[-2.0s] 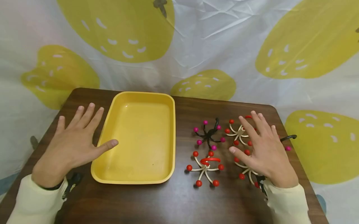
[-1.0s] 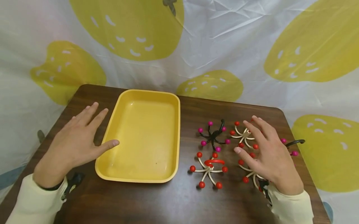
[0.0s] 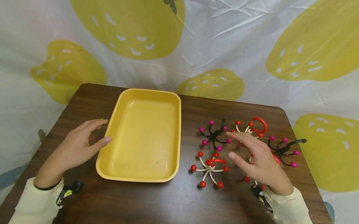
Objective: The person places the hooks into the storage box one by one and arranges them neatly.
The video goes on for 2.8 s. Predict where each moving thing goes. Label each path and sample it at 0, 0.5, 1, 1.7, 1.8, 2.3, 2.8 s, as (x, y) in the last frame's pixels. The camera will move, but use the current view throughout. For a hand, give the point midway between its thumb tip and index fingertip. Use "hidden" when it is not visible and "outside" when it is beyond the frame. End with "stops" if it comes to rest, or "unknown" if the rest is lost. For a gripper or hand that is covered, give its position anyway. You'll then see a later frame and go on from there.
right hand: (227, 142) (219, 151) (217, 155) (216, 159) (216, 159) (216, 158) (218, 155)

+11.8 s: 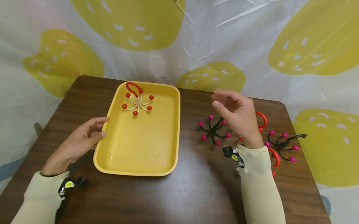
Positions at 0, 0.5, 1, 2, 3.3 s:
black and pink claw hook: (213, 129) (213, 129) (213, 129) (214, 129) (211, 122)
right hand: (214, 98) (221, 107) (222, 114) (222, 117) (218, 107)

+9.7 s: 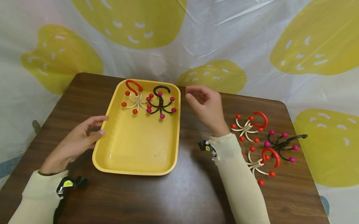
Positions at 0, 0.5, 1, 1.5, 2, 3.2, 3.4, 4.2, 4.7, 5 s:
cream and red claw hook: (257, 164) (257, 164) (257, 164) (257, 164) (257, 164) (257, 164) (257, 164) (255, 160) (252, 153) (249, 148)
right hand: (188, 94) (205, 105) (223, 116) (244, 130) (266, 139) (265, 147) (266, 147) (267, 144) (266, 137) (262, 133)

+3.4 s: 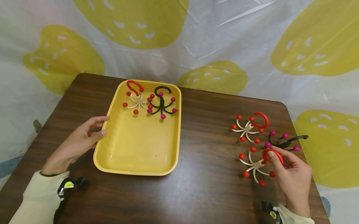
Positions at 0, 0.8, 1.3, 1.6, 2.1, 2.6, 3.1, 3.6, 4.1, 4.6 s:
cream and red claw hook: (258, 164) (255, 160) (253, 154) (250, 148) (247, 143) (244, 135) (233, 126) (213, 117) (191, 112) (170, 111)
right hand: (266, 147) (268, 145) (267, 138) (263, 133) (259, 128) (254, 118) (242, 106) (219, 96) (196, 90) (172, 90)

